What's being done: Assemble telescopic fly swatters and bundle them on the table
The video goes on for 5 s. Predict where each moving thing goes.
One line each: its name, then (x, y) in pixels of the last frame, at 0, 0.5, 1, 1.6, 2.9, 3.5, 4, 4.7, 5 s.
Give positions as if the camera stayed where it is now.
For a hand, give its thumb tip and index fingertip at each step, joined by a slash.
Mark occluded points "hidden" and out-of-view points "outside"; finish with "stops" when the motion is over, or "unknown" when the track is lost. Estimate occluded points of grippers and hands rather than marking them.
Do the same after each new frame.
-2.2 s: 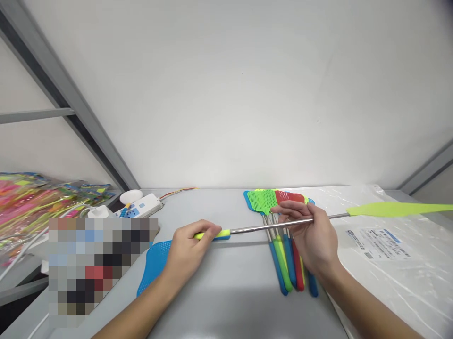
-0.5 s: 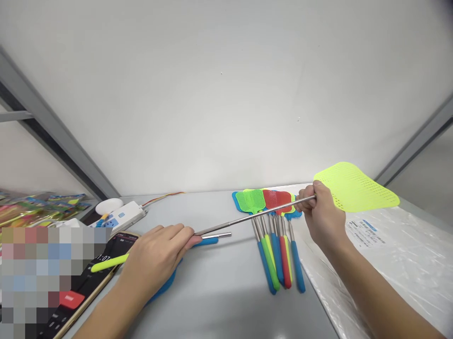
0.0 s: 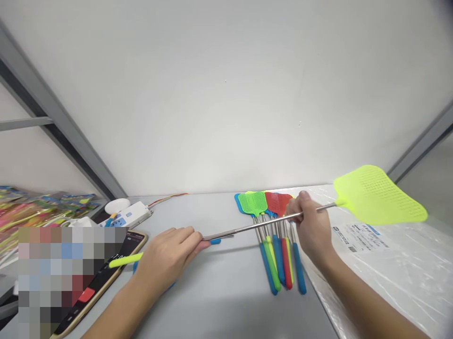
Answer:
neon yellow telescopic fly swatter: (273, 221) (278, 223) (279, 206) (273, 222) (265, 223) (262, 231) (258, 241) (257, 227) (254, 233)
left hand: (203, 242)/(191, 250) (182, 234)/(172, 241) (186, 228)/(173, 235) (215, 244)/(199, 253) (221, 253)/(210, 271) (226, 255)/(214, 275) (232, 282)/(234, 303) (217, 251)/(221, 274) (224, 252)/(227, 276)
right hand: (301, 192)/(304, 219) (305, 201)/(310, 235) (320, 183)/(319, 207) (280, 202)/(280, 229) (312, 184)/(293, 188) (287, 203)/(266, 205) (297, 187)/(294, 187) (304, 188)/(307, 190) (288, 196)/(286, 203)

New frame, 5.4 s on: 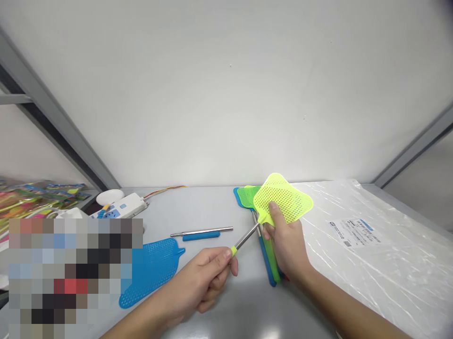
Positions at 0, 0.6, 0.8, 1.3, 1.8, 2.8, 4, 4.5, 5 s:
neon yellow telescopic fly swatter: (249, 234) (249, 223) (238, 239) (217, 239) (259, 205) (266, 218) (261, 219) stops
telescopic metal rod: (202, 231) (202, 231) (202, 231) (202, 231) (202, 231) (202, 231) (202, 231) (202, 231) (172, 247)
left hand: (230, 247)/(233, 272) (235, 249)/(243, 262) (210, 231)/(229, 232) (186, 213)/(194, 214) (217, 231)/(225, 243) (214, 228)/(218, 241) (212, 227)/(215, 242) (200, 232)/(197, 246) (186, 223)/(181, 236)
right hand: (271, 203)/(270, 211) (241, 236)/(248, 250) (236, 252)/(253, 264) (232, 268)/(251, 280) (263, 224)/(265, 221) (271, 233)/(265, 215) (266, 235)/(260, 238) (252, 248)/(250, 256) (201, 241)/(205, 236)

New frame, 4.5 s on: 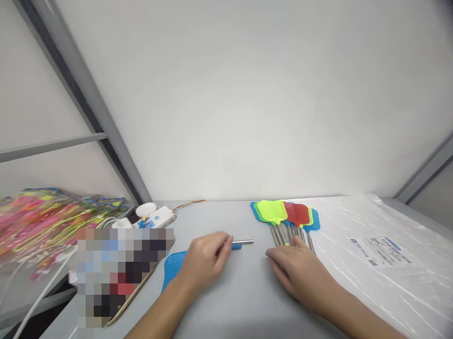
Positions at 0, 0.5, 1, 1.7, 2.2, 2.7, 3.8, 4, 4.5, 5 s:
telescopic metal rod: (237, 242) (220, 247) (242, 242) (263, 264) (273, 252) (293, 242) (275, 247) (265, 241) (257, 250) (258, 260)
blue handle grip: (235, 247) (224, 250) (235, 228) (249, 246) (234, 250) (253, 275) (250, 263) (243, 250) (238, 252) (249, 261)
left hand: (229, 241)/(226, 253) (215, 232)/(210, 244) (233, 243)/(227, 256) (253, 251)/(254, 244) (245, 254)/(244, 253) (260, 278)/(262, 287) (256, 265)/(255, 268) (245, 253)/(244, 252) (240, 257)/(238, 253) (250, 265)/(241, 267)
right hand: (275, 258)/(274, 267) (226, 251)/(228, 246) (231, 231)/(235, 240) (248, 241)/(244, 261) (262, 238)/(254, 250) (305, 219)/(290, 239) (278, 230)/(285, 221) (268, 238)/(272, 232) (263, 252)/(268, 257) (265, 262)/(267, 268)

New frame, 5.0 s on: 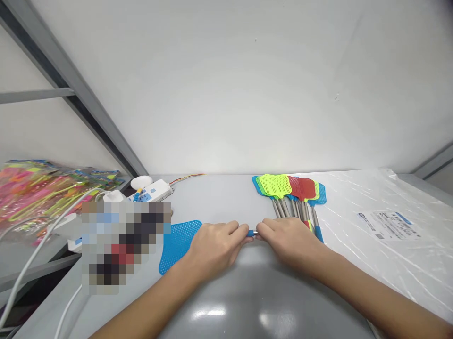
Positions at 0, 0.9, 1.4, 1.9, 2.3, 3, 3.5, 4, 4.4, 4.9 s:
blue mesh swatter head: (179, 244) (179, 244) (179, 244) (179, 244) (182, 252) (235, 256) (233, 268) (234, 266) (232, 268) (228, 269)
telescopic metal rod: (258, 233) (264, 217) (267, 217) (266, 217) (272, 215) (284, 210) (283, 212) (271, 222) (270, 225) (267, 232)
blue handle grip: (248, 233) (242, 217) (243, 217) (245, 219) (264, 190) (305, 183) (311, 188) (308, 198) (306, 199) (305, 211)
left hand: (249, 238)/(240, 239) (225, 217)/(223, 218) (224, 213)/(219, 228) (229, 215)/(218, 232) (207, 207)/(201, 219) (256, 257)/(252, 237) (261, 243)/(243, 237) (241, 221)/(235, 234) (241, 224)/(234, 236) (240, 222)/(231, 237)
right hand: (265, 234)/(267, 240) (265, 219)/(269, 222) (269, 220)/(270, 222) (268, 220)/(267, 221) (280, 205)/(278, 199) (280, 199)/(272, 213) (275, 206)/(270, 216) (269, 215)/(263, 225) (266, 217)/(263, 228) (257, 230)/(254, 241)

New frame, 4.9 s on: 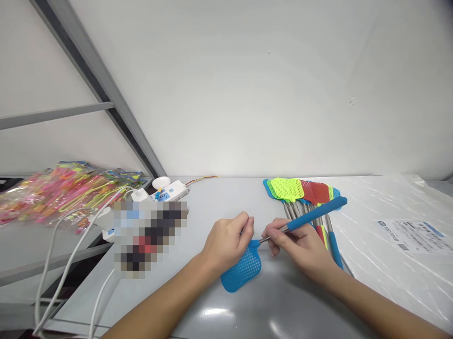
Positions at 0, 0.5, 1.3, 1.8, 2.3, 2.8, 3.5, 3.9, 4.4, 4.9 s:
blue mesh swatter head: (241, 265) (244, 192) (210, 191) (211, 189) (215, 189) (221, 188) (189, 171) (224, 175) (209, 150) (220, 122)
telescopic metal rod: (279, 232) (290, 210) (245, 213) (244, 219) (243, 222) (246, 223) (225, 215) (250, 224) (242, 210) (257, 201)
blue handle grip: (317, 213) (348, 229) (283, 241) (266, 239) (259, 244) (258, 242) (253, 250) (266, 268) (286, 296) (303, 290)
left hand: (252, 222)/(244, 236) (216, 189)/(218, 184) (224, 193)/(230, 200) (229, 196)/(232, 201) (233, 198)/(242, 209) (240, 203)/(254, 214) (206, 183)/(217, 187) (255, 214)/(266, 233) (250, 209)/(259, 219) (269, 243)/(280, 225)
right hand: (269, 229)/(266, 240) (293, 210)/(279, 207) (273, 229)/(261, 231) (259, 240)/(254, 250) (256, 245)/(250, 255) (257, 245)/(252, 257) (250, 253)/(257, 272) (258, 239)/(256, 260) (258, 240)/(263, 267) (270, 228)/(273, 256)

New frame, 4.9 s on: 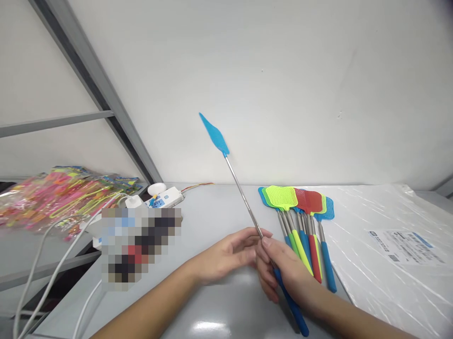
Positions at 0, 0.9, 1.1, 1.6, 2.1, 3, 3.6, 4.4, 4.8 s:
blue mesh swatter head: (214, 135) (151, 119) (112, 99) outside hidden hidden outside (139, 132) (83, 154)
telescopic metal rod: (249, 210) (226, 206) (217, 203) (205, 201) (210, 199) (221, 167) (215, 229) (252, 229) (233, 249)
blue handle grip: (291, 303) (305, 311) (313, 328) hidden hidden outside outside outside outside
left hand: (259, 254)/(271, 235) (253, 236)/(258, 243) (246, 230)/(252, 240) (224, 231)/(247, 242) (239, 222)/(262, 259) (315, 274)/(338, 312) (263, 265)/(275, 265) (326, 290)/(334, 296) (218, 229)/(236, 234)
right hand: (261, 239)/(264, 267) (254, 246)/(262, 271) (249, 243)/(259, 270) outside outside outside outside outside outside

